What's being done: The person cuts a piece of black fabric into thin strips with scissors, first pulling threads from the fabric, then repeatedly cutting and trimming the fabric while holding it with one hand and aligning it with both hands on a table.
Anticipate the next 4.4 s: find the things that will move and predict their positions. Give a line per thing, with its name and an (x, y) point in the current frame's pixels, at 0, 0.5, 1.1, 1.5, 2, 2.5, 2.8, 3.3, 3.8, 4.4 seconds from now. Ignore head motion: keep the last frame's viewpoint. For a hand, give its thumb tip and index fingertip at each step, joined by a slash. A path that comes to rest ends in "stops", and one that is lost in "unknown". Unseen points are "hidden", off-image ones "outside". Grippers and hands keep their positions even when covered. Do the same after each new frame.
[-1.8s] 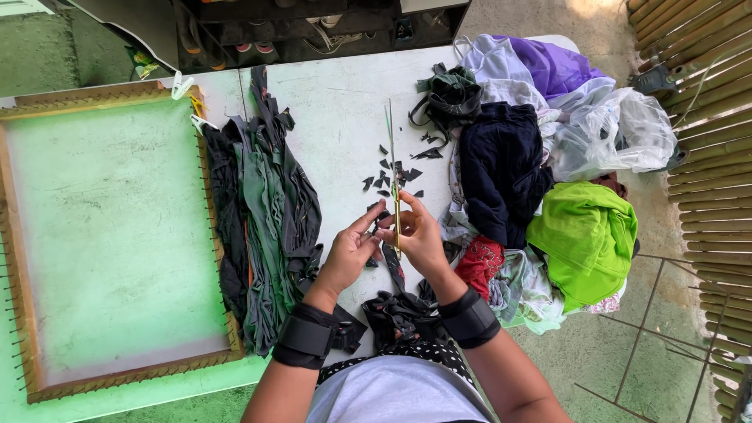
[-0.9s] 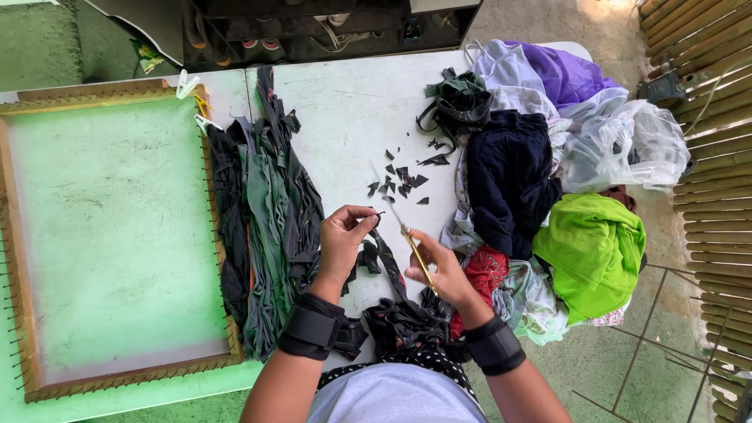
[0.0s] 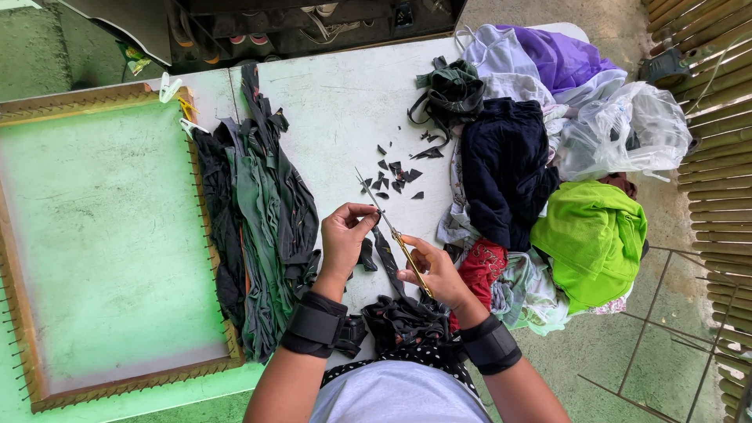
gold-handled scissors: (396, 235) (411, 226) (429, 223) stops
black patterned fabric strip: (387, 255) (383, 255) (373, 257) (379, 264) (379, 252) (380, 265) (369, 262) (337, 261) (350, 289) (377, 236)
long black fabric strip: (365, 254) (362, 257) (348, 265) (355, 267) (322, 290) (325, 298) (330, 295) (309, 304) (316, 324) (328, 323)
left hand: (376, 214)/(376, 210) (369, 223)/(365, 216) (340, 245)/(330, 239) (354, 253)/(356, 237) (328, 263)/(320, 263) (346, 277)/(346, 272) (361, 265)/(358, 262) (263, 260)/(255, 266) (338, 268)/(331, 263) (356, 238)/(350, 235)
right hand: (394, 278)/(398, 239) (403, 263)/(413, 233) (426, 257)/(434, 226) (402, 252)/(401, 220) (431, 244)/(436, 238) (407, 279)/(407, 246) (377, 263)/(376, 255) (412, 257)/(412, 253) (385, 297)/(378, 259) (404, 250)/(407, 245)

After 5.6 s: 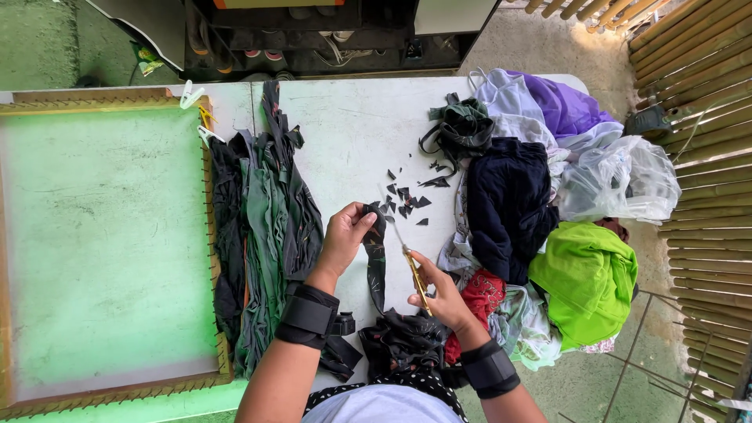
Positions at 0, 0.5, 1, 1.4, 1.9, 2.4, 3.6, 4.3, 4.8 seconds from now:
gold-handled scissors: (407, 253) (394, 245) (397, 243) (403, 235) (411, 190) (405, 212) (395, 252) (398, 248) (405, 252)
black patterned fabric strip: (376, 258) (384, 261) (392, 255) (396, 257) (392, 291) (381, 301) (406, 303) (390, 283) (372, 291)
long black fabric strip: (342, 324) (344, 328) (348, 326) (350, 330) (348, 346) (344, 346) (348, 351) (346, 357) (310, 246)
left hand: (374, 215)/(376, 218) (372, 216)/(370, 223) (370, 216)/(372, 219) (375, 216)/(380, 218) (391, 233)/(379, 226) (375, 226)/(376, 222) (363, 227)/(364, 228) (369, 247)/(370, 250) (340, 255)/(324, 235)
right hand: (407, 299)/(412, 250) (391, 293)/(400, 243) (394, 288)/(403, 243) (396, 277)/(408, 237) (397, 233)/(417, 198) (400, 257)/(415, 214) (395, 295)/(402, 254) (398, 289)/(405, 258) (402, 288)/(410, 262)

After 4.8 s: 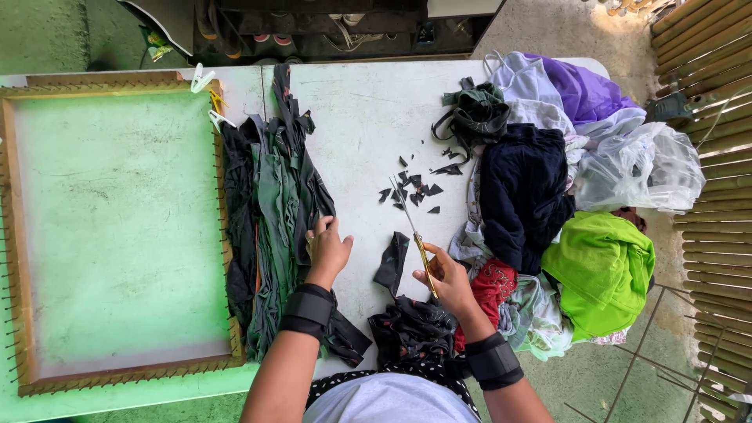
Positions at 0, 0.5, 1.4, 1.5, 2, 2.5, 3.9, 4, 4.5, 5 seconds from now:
gold-handled scissors: (417, 236) (372, 216) (410, 260) (416, 260) (410, 260) (423, 250) (434, 200) (430, 217) (416, 226) (414, 227)
long black fabric strip: (322, 230) (344, 204) (325, 250) (324, 256) (364, 246) (378, 237) (400, 222) (400, 220) (401, 217) (403, 214)
left hand: (351, 240)/(335, 220) (361, 242)/(359, 240) (283, 203)/(267, 198) (277, 199)/(272, 204) (359, 229)/(350, 252) (365, 221)/(363, 212) (391, 202)/(395, 199) (390, 199)/(391, 195) (393, 204)/(392, 202) (391, 201)/(394, 201)
right hand: (414, 273)/(422, 247) (369, 256)/(380, 225) (418, 300)/(417, 269) (422, 301)/(423, 271) (417, 303)/(418, 271) (425, 289)/(429, 256) (427, 246)/(442, 209) (424, 260)/(437, 222) (412, 274)/(422, 230) (411, 271)/(423, 232)

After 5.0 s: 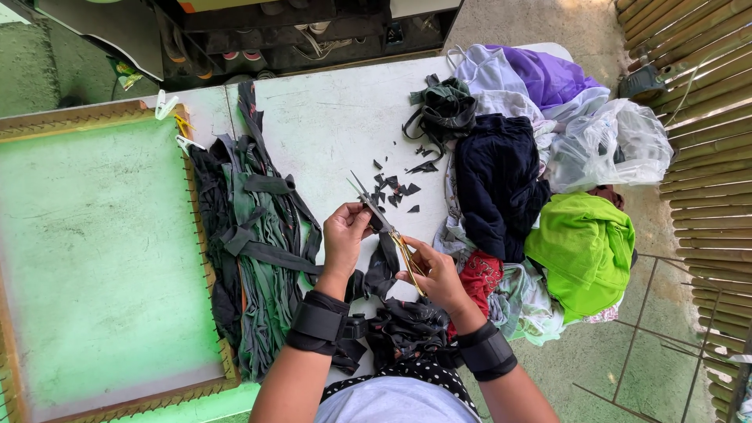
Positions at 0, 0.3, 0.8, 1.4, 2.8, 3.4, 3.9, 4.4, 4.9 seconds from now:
gold-handled scissors: (394, 234) (404, 223) (394, 215) (398, 241) (389, 243) (436, 228) stops
black patterned fabric strip: (382, 262) (382, 262) (382, 262) (382, 262) (382, 262) (382, 262) (382, 262) (381, 259) (389, 292)
long black fabric strip: (377, 223) (384, 225) (379, 235) (375, 233) (375, 236) (330, 231) (290, 262) (320, 276) (314, 273)
left hand: (367, 211)/(370, 210) (375, 214)/(376, 211) (363, 227)/(353, 235) (370, 223)/(357, 202) (365, 223)/(366, 220) (265, 219)/(265, 219) (181, 257)/(175, 261) (289, 242)/(291, 244) (375, 275)/(380, 262)
right hand: (395, 278)/(403, 238) (399, 267)/(408, 231) (388, 261)/(401, 221) (398, 287)/(406, 238) (393, 285)/(399, 246) (425, 258)/(441, 235) (434, 262)/(441, 237) (376, 287)/(372, 276) (393, 273)/(380, 267)

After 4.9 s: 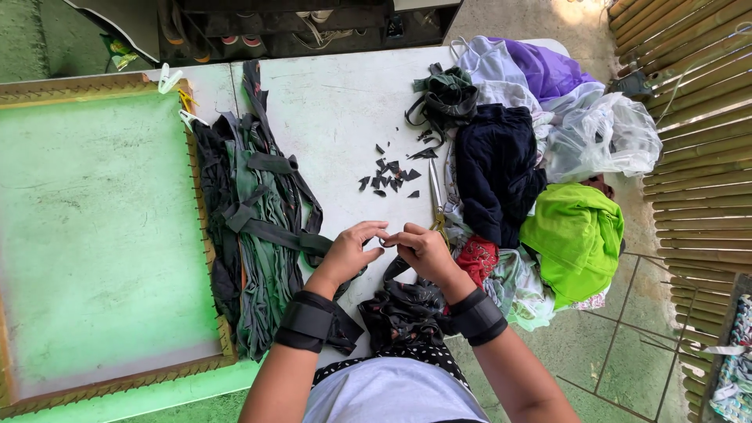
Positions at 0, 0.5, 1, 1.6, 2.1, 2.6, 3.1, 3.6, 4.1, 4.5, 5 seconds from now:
long black fabric strip: (322, 247) (358, 268) (363, 271) (360, 268) (335, 242) (367, 261) (368, 260) (373, 256) (378, 257) (373, 255) (371, 253)
left hand: (381, 250)/(387, 238) (374, 241)/(376, 238) (375, 247)/(378, 240) (370, 238)/(372, 218) (378, 250)/(378, 211) (384, 227)/(382, 231) (388, 226)/(388, 224) (382, 225)/(381, 224) (393, 232)/(391, 228) (381, 221)/(380, 222) (377, 220)/(380, 221)
right hand: (399, 249)/(387, 243) (403, 253)/(410, 250) (381, 231)/(372, 225) (383, 231)/(382, 233) (396, 217)/(389, 220) (405, 215)/(401, 217) (393, 224)/(390, 226) (393, 224)/(394, 225) (391, 219)/(390, 222) (392, 234)/(390, 217) (387, 237)/(387, 231)

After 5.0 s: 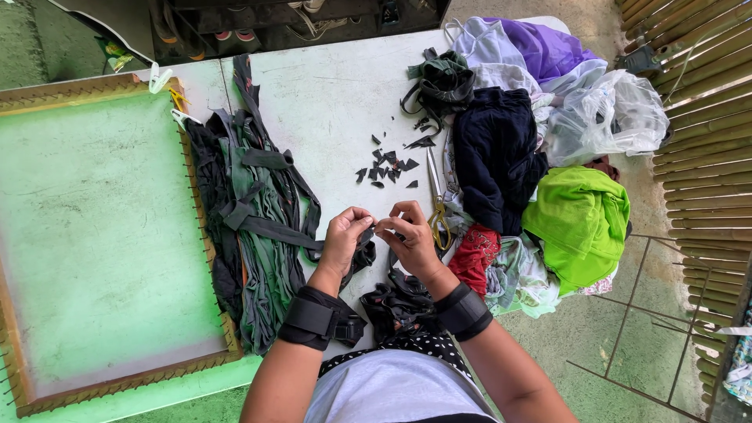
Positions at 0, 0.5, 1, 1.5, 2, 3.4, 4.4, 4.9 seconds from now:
black patterned fabric strip: (394, 255) (396, 249) (395, 250) (394, 249) (396, 254) (403, 268) stops
left hand: (369, 217)/(372, 218) (381, 221)/(381, 219) (381, 230)/(388, 225) (377, 225)/(376, 225) (380, 225)/(377, 225) (378, 226)/(381, 234) (380, 225)/(380, 231) (382, 227)/(378, 227)
right hand: (380, 235)/(378, 228) (389, 220)/(389, 219) (383, 230)/(383, 225) (386, 227)/(385, 221) (386, 225)/(384, 219) (385, 232)/(384, 226) (388, 233)/(390, 226) (389, 230)/(393, 224)

